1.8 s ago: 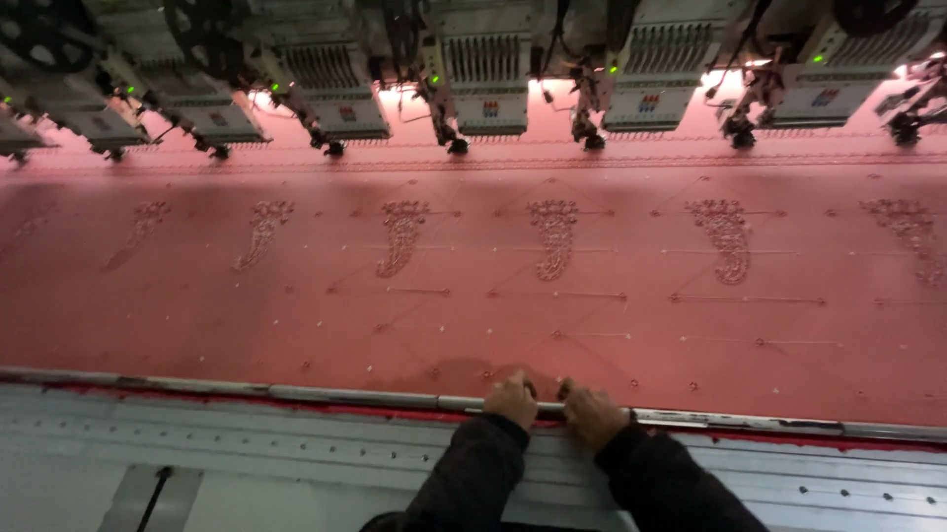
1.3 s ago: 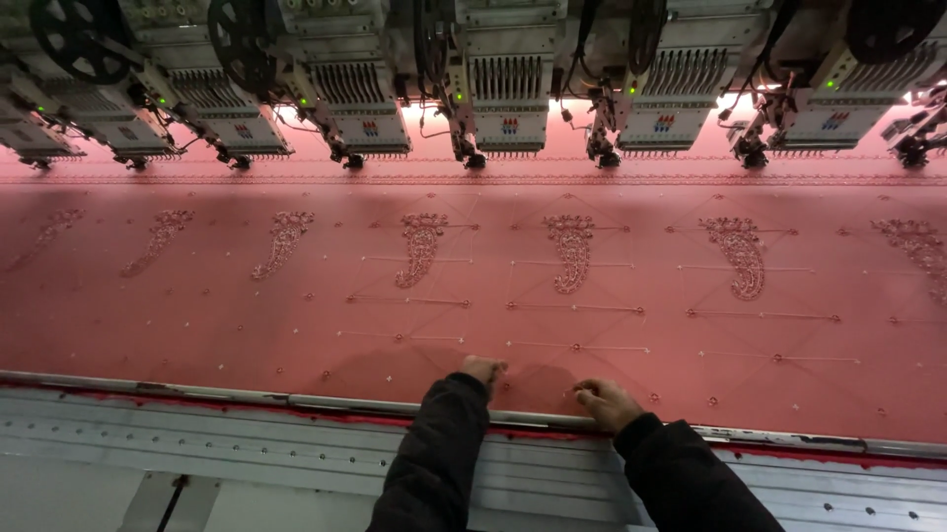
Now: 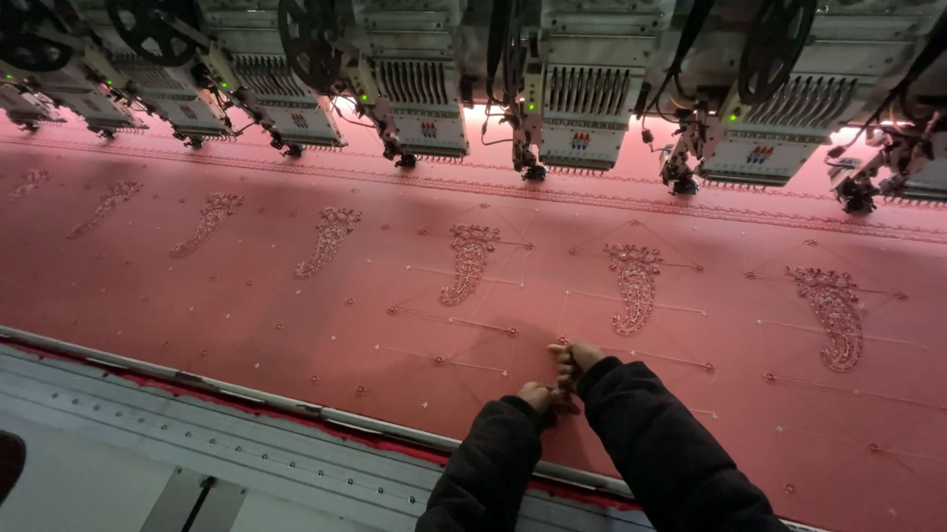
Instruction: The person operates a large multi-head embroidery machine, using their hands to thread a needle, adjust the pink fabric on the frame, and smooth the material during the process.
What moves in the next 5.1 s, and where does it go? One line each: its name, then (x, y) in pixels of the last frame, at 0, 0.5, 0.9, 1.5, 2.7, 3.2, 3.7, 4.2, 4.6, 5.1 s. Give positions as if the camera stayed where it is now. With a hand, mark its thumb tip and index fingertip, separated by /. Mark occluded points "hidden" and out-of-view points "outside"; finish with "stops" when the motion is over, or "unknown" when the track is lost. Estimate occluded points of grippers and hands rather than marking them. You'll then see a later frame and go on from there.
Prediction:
bunch of loose pink threads: (561, 369) (566, 381) (572, 396) (618, 431) hidden hidden hidden hidden hidden hidden
left hand: (569, 406)/(567, 404) (573, 392)/(565, 400) (565, 403)/(563, 414) (562, 408)/(552, 409) (636, 432)/(635, 423) (604, 432)/(625, 414) (617, 442)/(638, 410) (678, 472)/(675, 460) (563, 379)/(544, 385) (566, 408)/(558, 388)
right hand: (563, 349)/(554, 349) (571, 361)/(559, 357) (582, 375)/(574, 374) (631, 413)/(623, 409) (638, 447)/(642, 419) (637, 444)/(629, 432) (630, 430)/(629, 433) (686, 481)/(684, 479) (628, 422)/(618, 424) (575, 415)/(579, 420)

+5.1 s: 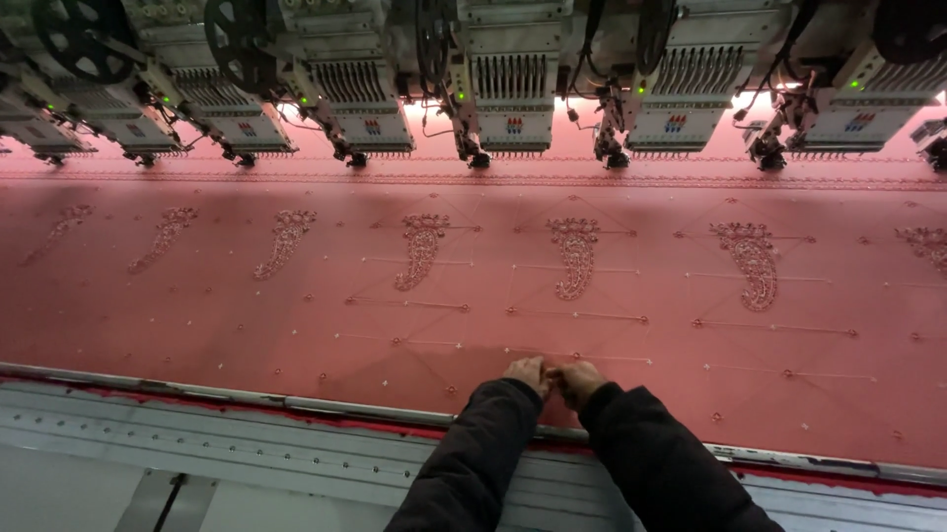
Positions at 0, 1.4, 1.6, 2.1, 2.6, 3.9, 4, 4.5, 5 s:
bunch of loose pink threads: hidden (542, 380) (486, 364) (462, 357) (441, 351) hidden hidden hidden hidden
left hand: (550, 380)/(541, 363) (500, 377)/(505, 376) (439, 366)/(443, 366) (430, 358)/(432, 364) (417, 335)/(422, 342) (417, 328)/(428, 320) (393, 326)/(402, 323) (393, 381)/(382, 361) (379, 373)/(388, 367)
right hand: (559, 386)/(563, 390) (551, 374)/(543, 372) (491, 359)/(488, 365) (435, 356)/(447, 353) (444, 369)/(439, 368) (508, 383)/(497, 386) (489, 379)/(479, 382) (394, 376)/(383, 349) (386, 369)/(381, 364)

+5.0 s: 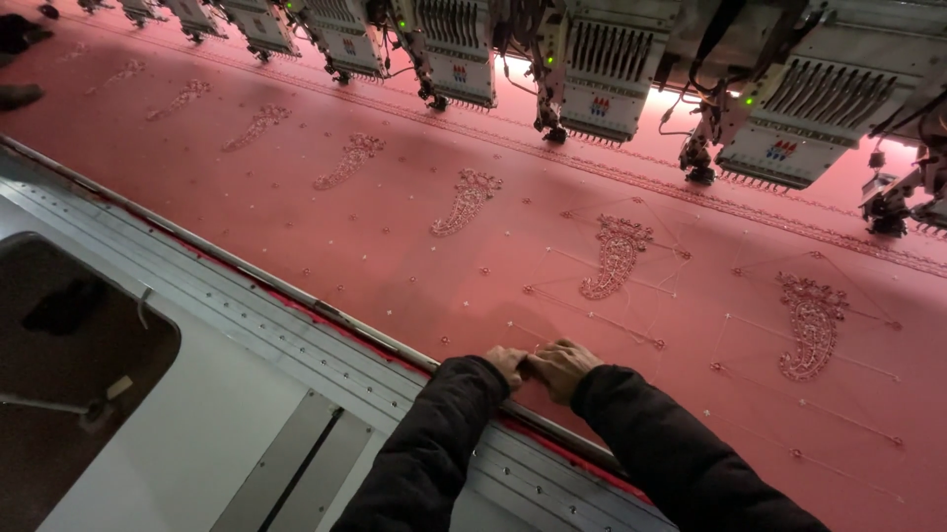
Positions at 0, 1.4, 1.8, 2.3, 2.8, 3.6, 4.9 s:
bunch of loose pink threads: hidden (512, 341) (499, 344) (513, 346) (582, 384) hidden (669, 384)
left hand: (519, 372)/(526, 367) (507, 347)/(504, 347) (497, 358)/(495, 353) (517, 363)/(505, 361) (582, 398)/(577, 398) (580, 378)/(593, 363) (625, 365)/(624, 362)
right hand: (540, 378)/(534, 370) (518, 335)/(510, 339) (500, 335)/(495, 336) (515, 330)/(507, 332) (589, 376)/(582, 373) (588, 386)/(599, 373) (679, 387)/(670, 378)

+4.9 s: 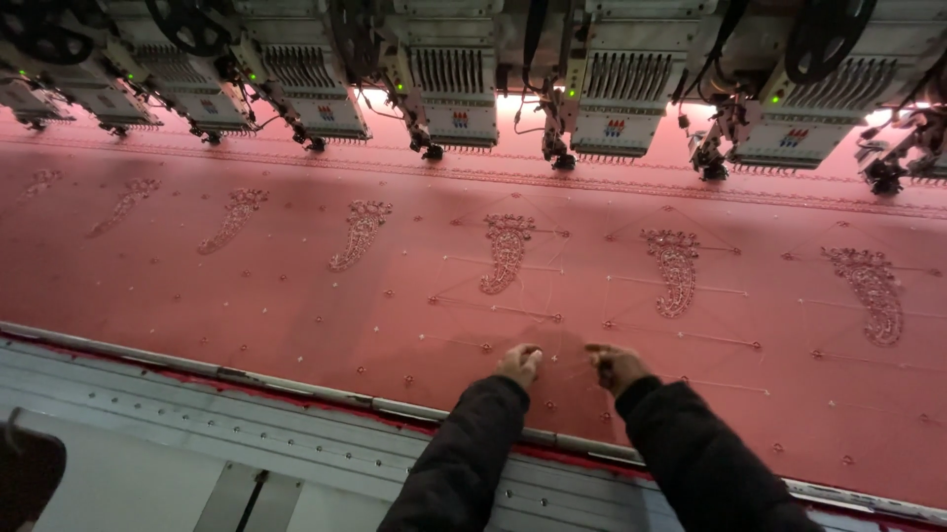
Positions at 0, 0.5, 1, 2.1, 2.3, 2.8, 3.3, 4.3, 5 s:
bunch of loose pink threads: (586, 356) (556, 344) (555, 367) (542, 337) (541, 346) (542, 368) (480, 348) hidden (462, 335)
left hand: (544, 350)/(544, 347) (559, 350)/(557, 351) (544, 354)/(542, 350) (537, 357)/(528, 343) (532, 362)/(535, 359) (540, 382)/(535, 384) (462, 343)/(470, 342) (463, 330)/(460, 327) (462, 351)/(473, 338)
right hand: (595, 356)/(585, 350) (563, 332)/(559, 336) (562, 347)/(552, 347) (552, 334)/(545, 326) (555, 334)/(543, 327) (555, 355)/(545, 352) (487, 348)/(480, 342) (465, 342)/(475, 339) (460, 347)/(459, 353)

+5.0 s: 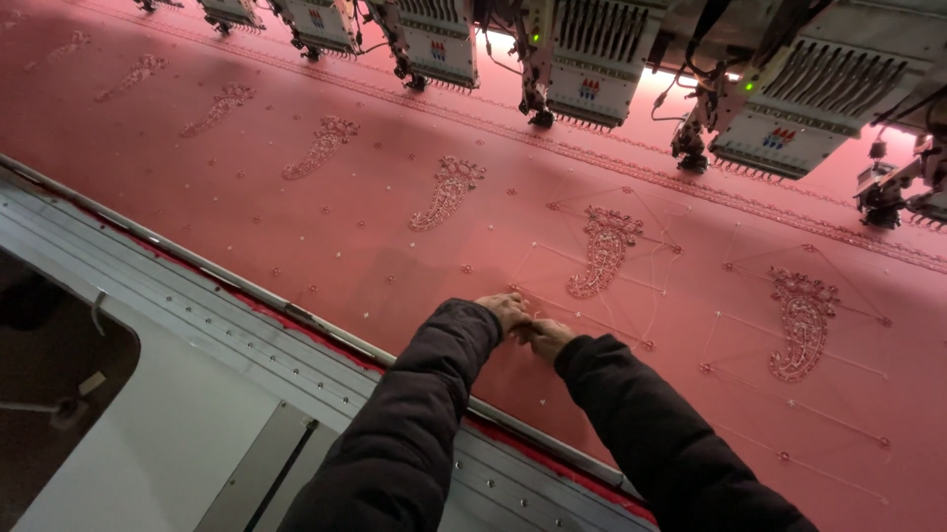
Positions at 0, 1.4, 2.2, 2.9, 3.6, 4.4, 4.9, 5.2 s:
bunch of loose pink threads: (525, 321) hidden hidden (599, 338) (628, 390) (697, 368) (648, 324) (646, 344)
left hand: (519, 335)/(534, 325) (593, 343)/(583, 320) (597, 329)/(598, 323) (599, 345)/(601, 328) (621, 394)/(634, 384) (648, 362)/(654, 365) (654, 361)/(660, 354) (679, 346)/(666, 367)
right hand: (523, 334)/(519, 339) (608, 341)/(626, 326) (596, 338)/(605, 328) (609, 346)/(597, 338) (637, 405)/(619, 385) (716, 351)/(715, 353) (646, 308)/(642, 308) (642, 330)/(635, 328)

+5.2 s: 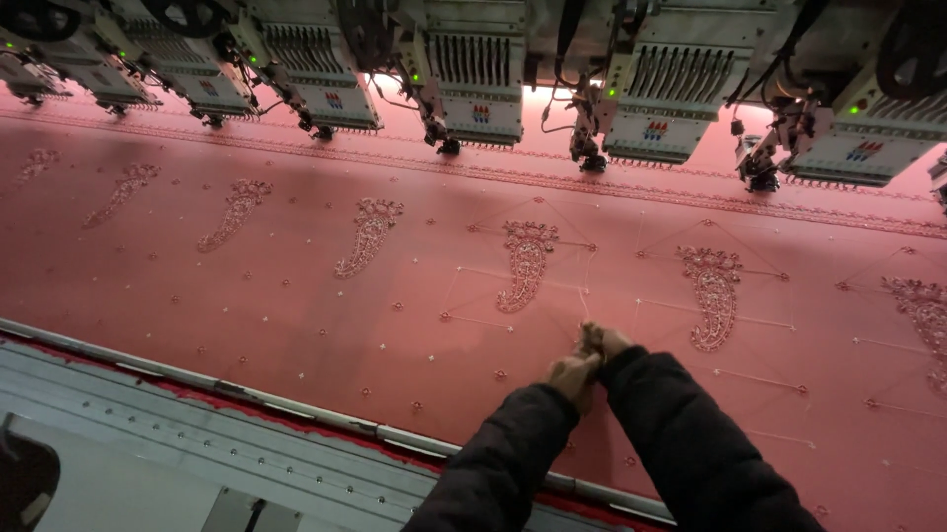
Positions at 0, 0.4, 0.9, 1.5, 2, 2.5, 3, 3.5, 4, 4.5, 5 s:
bunch of loose pink threads: (586, 343) (569, 343) (506, 318) (492, 320) (480, 321) (480, 340) (471, 372) (428, 385) (437, 400) (467, 363) (494, 350)
left hand: (609, 340)/(604, 362) (527, 342)/(528, 347) (477, 323)/(478, 309) (477, 332)/(472, 319) (480, 326)/(476, 318) (477, 344)/(475, 347) (442, 408)/(439, 404) (422, 378)/(419, 377) (433, 408)/(420, 402) (430, 398)/(425, 403) (437, 413)/(434, 415)
right hand: (585, 328)/(577, 328) (567, 338)/(559, 335) (505, 315)/(502, 319) (493, 339)/(494, 323) (487, 327)/(485, 339) (490, 348)/(485, 356) (486, 369)/(479, 378) (438, 395)/(433, 382) (437, 400)/(444, 392) (466, 370)/(478, 373) (497, 329)/(494, 336)

